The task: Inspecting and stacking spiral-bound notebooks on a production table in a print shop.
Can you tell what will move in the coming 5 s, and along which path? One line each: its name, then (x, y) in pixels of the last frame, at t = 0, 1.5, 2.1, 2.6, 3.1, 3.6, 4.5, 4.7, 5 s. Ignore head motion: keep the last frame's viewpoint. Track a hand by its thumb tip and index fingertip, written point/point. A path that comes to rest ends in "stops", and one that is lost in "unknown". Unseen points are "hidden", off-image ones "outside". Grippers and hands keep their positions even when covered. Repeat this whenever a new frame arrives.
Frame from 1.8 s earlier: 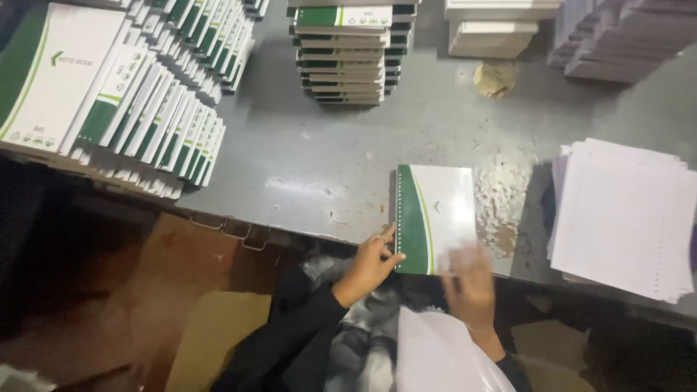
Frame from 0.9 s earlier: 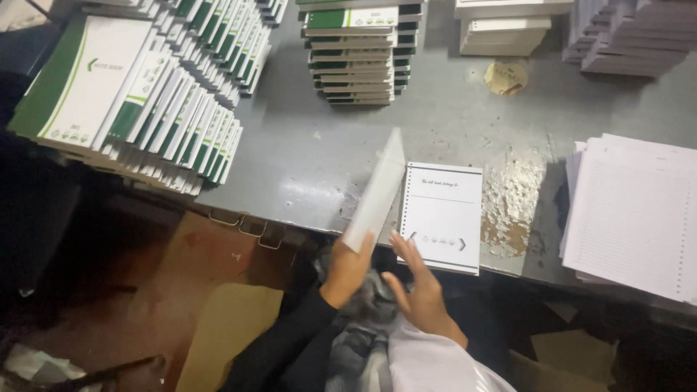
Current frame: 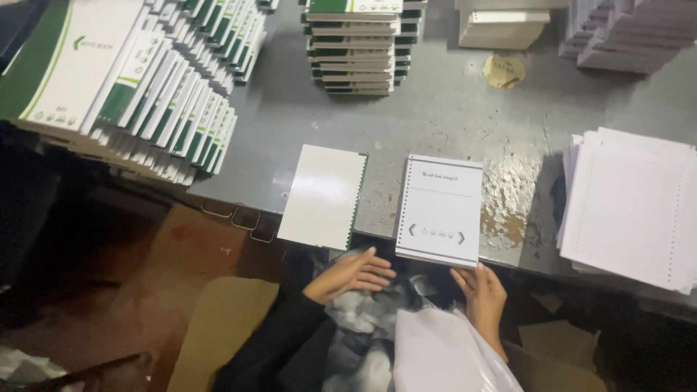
block of punched notebook pages with title page: (439, 210) (340, 220) (437, 239) (444, 235) (445, 222) (459, 210) (445, 222) (442, 226) (453, 220)
cream punched notebook back cover: hidden (456, 206) (499, 208) stops
left hand: (374, 249)/(391, 267) (312, 235)/(316, 220) (414, 254)/(410, 246) (420, 231)/(425, 230) (423, 223)/(420, 216) (443, 217)/(435, 207) (438, 215)/(425, 206) (430, 223)/(421, 221) (445, 215)/(434, 204)
right hand: (481, 266)/(470, 266) (504, 213)/(529, 194) (461, 250)/(474, 229) (416, 263)/(419, 233) (462, 235)/(470, 215) (475, 232)/(480, 216) (474, 226)/(478, 219) (466, 243)/(475, 218) (476, 234)/(480, 220)

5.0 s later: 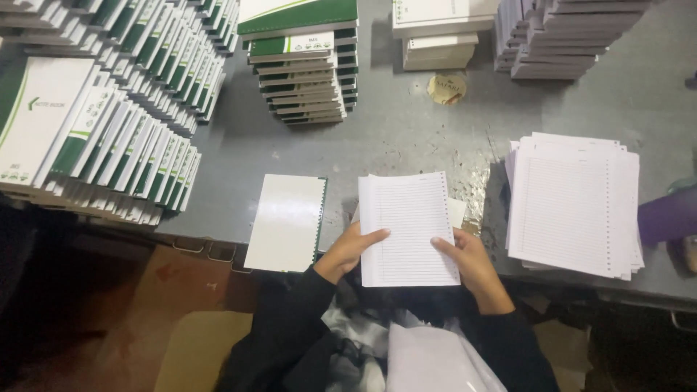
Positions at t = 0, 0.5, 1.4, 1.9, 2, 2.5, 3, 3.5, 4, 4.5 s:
left hand: (399, 226)/(392, 217) (422, 220)/(421, 216) (426, 221)/(425, 220) (415, 216)/(426, 213) (423, 216)/(427, 214) stops
right hand: (432, 241)/(438, 227) (425, 245)/(440, 232) (431, 225)/(437, 204) stops

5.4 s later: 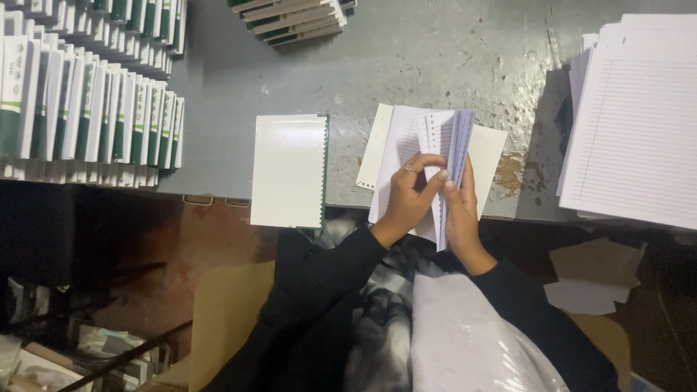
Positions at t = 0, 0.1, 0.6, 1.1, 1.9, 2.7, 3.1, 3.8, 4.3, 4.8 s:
block of punched notebook pages with title page: (423, 176) (423, 177) (423, 176) (414, 172) (424, 179) (425, 165) (504, 144) (449, 163) (430, 167) (431, 180)
single lined punched sheet: hidden hidden hidden (460, 160) (650, 126) (653, 137) stops
left hand: (446, 171)/(445, 163) (447, 171)/(446, 163) (443, 169)/(444, 163) (421, 168)/(421, 164) (357, 346)/(362, 342) (324, 372)/(326, 385) (264, 307)/(271, 338) (316, 153)/(385, 160) (369, 168)/(358, 143) (375, 180)/(368, 152)
right hand: (448, 178)/(465, 146) (447, 178)/(464, 146) (444, 177)/(461, 145) (414, 221)/(444, 179) (688, 199)/outside (430, 224)/(413, 200) (518, 184)/(528, 163) (510, 195)/(501, 172) (459, 189)/(483, 158) (461, 197)/(478, 163)

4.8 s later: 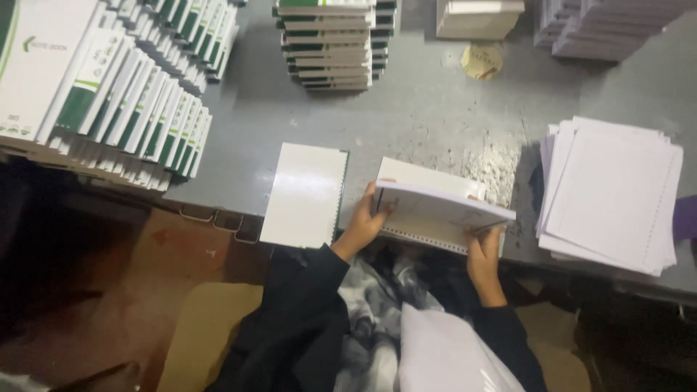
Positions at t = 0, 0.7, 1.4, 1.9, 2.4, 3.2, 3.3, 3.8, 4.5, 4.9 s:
green and white notebook front cover: (305, 196) (305, 196) (305, 196) (305, 196) (305, 196) (280, 179) (303, 179) (404, 205) (430, 201) (428, 203)
block of punched notebook pages with title page: (443, 210) (444, 213) (427, 202) (426, 202) (428, 202) (426, 207) (426, 207) hidden hidden hidden
left hand: (397, 204)/(393, 180) (380, 202)/(384, 188) (378, 198)/(376, 187) (378, 198)/(375, 187) (380, 196)/(374, 188) (263, 213)/(262, 196) (262, 217)/(259, 205) (359, 218)/(341, 200) (376, 211)/(369, 198) (374, 213)/(368, 199)
right hand: (464, 230)/(480, 201) (482, 234)/(491, 223) (471, 235)/(480, 224) (471, 237)/(480, 227) (468, 227)/(476, 226) (394, 267)/(383, 260) (358, 283)/(347, 263) (465, 232)/(477, 217) (472, 214)/(488, 203) (471, 216)/(488, 201)

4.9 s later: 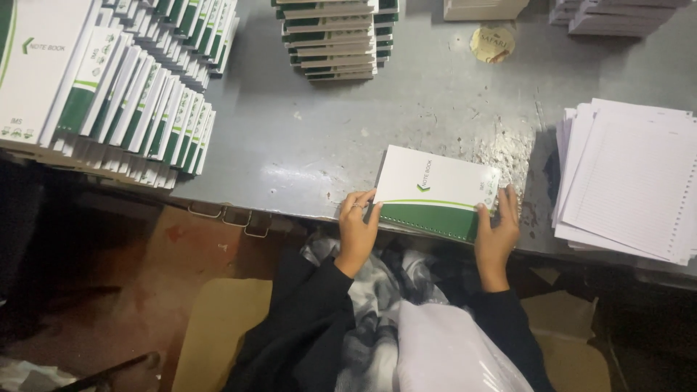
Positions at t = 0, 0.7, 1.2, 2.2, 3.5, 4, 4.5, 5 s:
green and white notebook front cover: (436, 194) (427, 227) (435, 222) (435, 194) outside (17, 58) (4, 64) (4, 64)
left hand: (380, 205)/(374, 191) (358, 240)/(348, 224) (376, 237)/(372, 228) (370, 198)/(374, 188) (1, 235)/(4, 217) outside/(12, 214) (32, 218)/(37, 198) (46, 211)/(55, 192)
right hand: (481, 206)/(499, 190) (486, 262)/(509, 245) (479, 258)/(485, 241) (482, 208)/(490, 196) (77, 24)/(83, 34) (49, 55)/(130, 39) (37, 37)/(110, 37) outside

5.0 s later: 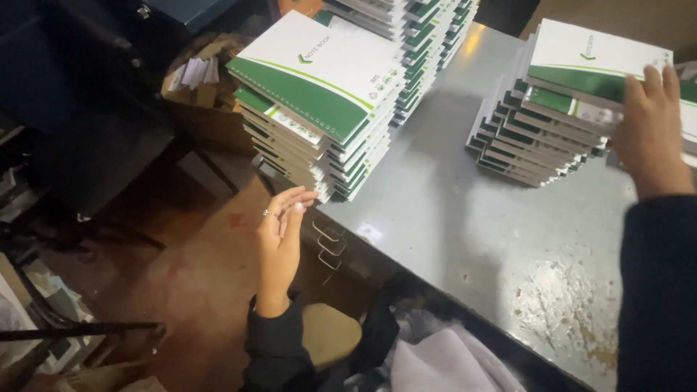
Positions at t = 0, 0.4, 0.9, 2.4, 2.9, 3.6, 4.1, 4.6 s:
green and white notebook front cover: (599, 61) (599, 66) (599, 64) (568, 320) (575, 322) (524, 271) (569, 306) (560, 322)
left hand: (296, 206)/(305, 191) (352, 217)/(361, 205) (405, 240)/(413, 233) (542, 348)/(535, 316) (575, 362)/(544, 306) (508, 319)/(488, 277) (543, 319)/(531, 291) (531, 316)/(523, 303)
right hand: (625, 116)/(628, 81) (649, 115)/(631, 89) (665, 100)/(649, 84) (599, 378)/(637, 375) (601, 383)/(635, 378) (556, 342)/(571, 336) (630, 388)/(644, 366) outside/(616, 380)

